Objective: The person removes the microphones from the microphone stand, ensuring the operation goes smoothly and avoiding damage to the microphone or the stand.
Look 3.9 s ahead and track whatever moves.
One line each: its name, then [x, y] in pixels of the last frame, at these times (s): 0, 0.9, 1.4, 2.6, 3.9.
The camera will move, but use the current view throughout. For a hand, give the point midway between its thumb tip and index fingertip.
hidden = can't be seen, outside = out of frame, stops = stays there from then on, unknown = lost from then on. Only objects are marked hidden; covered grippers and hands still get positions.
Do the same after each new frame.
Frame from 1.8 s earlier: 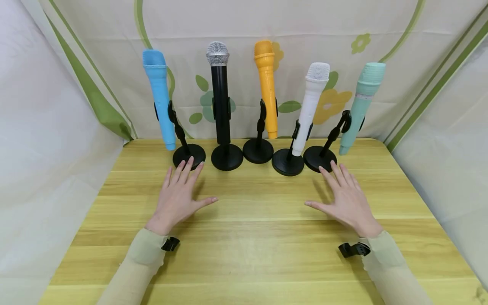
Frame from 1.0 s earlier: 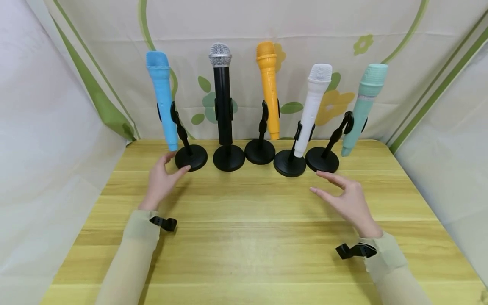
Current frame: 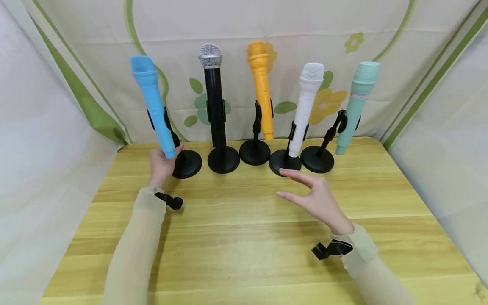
blue microphone: [154, 105] [162, 124] [185, 134] [252, 147] [251, 148]
black microphone stand: [180, 151] [187, 168] [205, 177] [251, 192] [248, 192]
left hand: [176, 152] [187, 168] [208, 177] [253, 184] [252, 182]
right hand: [280, 183] [262, 171] [249, 168] [257, 155] [252, 148]

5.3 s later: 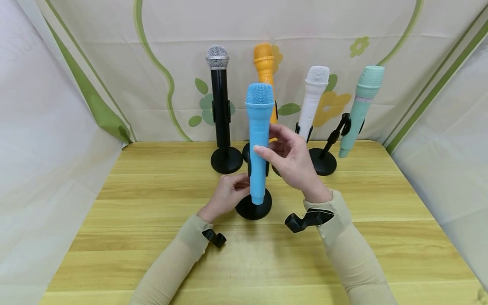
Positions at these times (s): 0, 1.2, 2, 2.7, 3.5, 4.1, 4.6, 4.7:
blue microphone: [259, 141] [258, 131] [258, 129] [257, 121] [261, 107] [282, 85] [308, 78] [310, 81]
right hand: [258, 139] [257, 128] [256, 125] [256, 116] [260, 101] [282, 80] [310, 73] [311, 77]

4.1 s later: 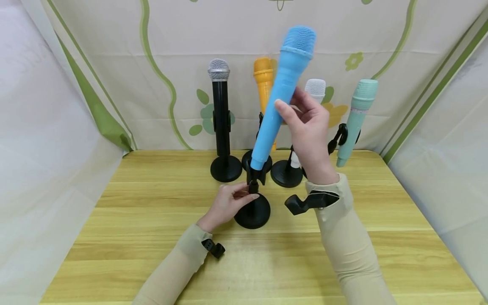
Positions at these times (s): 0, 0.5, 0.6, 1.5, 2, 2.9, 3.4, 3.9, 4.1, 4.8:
blue microphone: [281, 97] [306, 90] [307, 93] [305, 139] [307, 167] [333, 207] [354, 215] [369, 215] [372, 216] [377, 217]
right hand: [281, 92] [307, 86] [308, 89] [307, 135] [310, 163] [332, 195] [355, 201] [368, 203] [372, 204] [376, 205]

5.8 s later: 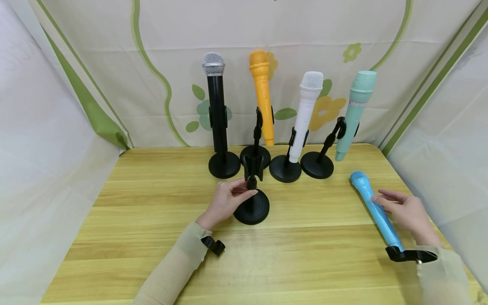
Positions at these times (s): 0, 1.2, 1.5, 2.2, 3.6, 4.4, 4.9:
right hand: [380, 195] [313, 175] [289, 174] [259, 174] [254, 171] stops

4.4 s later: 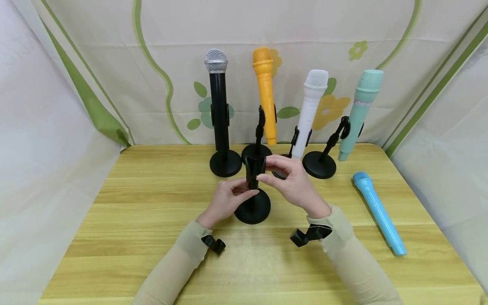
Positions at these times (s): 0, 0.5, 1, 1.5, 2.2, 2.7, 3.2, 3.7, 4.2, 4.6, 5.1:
black microphone stand: [253, 187] [253, 188] [253, 189] [253, 189] [253, 190] [253, 190] [253, 190] [251, 189] [206, 180] [177, 169] [158, 157]
left hand: [257, 188] [257, 188] [258, 189] [258, 189] [257, 188] [257, 188] [257, 187] [256, 188] [209, 175] [177, 162] [158, 148]
right hand: [257, 172] [257, 172] [257, 174] [256, 177] [256, 179] [256, 179] [259, 173] [271, 169] [259, 170] [238, 159] [226, 140]

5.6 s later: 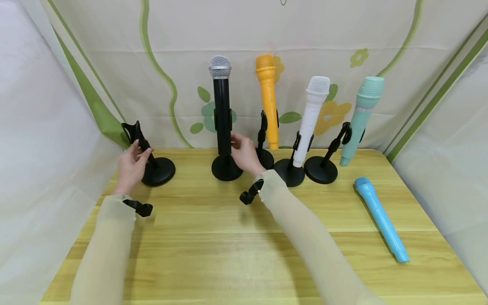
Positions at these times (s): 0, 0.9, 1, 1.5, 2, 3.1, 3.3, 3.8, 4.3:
black microphone with silver head: [223, 106] [231, 109] [234, 110] [247, 127] [259, 144] [267, 154] stops
black microphone stand: [226, 161] [230, 165] [232, 167] [245, 182] [252, 193] [257, 202] stops
left hand: [143, 143] [136, 144] [137, 145] [133, 153] [160, 161] [247, 193] [253, 194] [261, 193] [263, 193]
right hand: [224, 139] [230, 143] [232, 145] [246, 164] [255, 180] [278, 175] [287, 166] [284, 149] [271, 146]

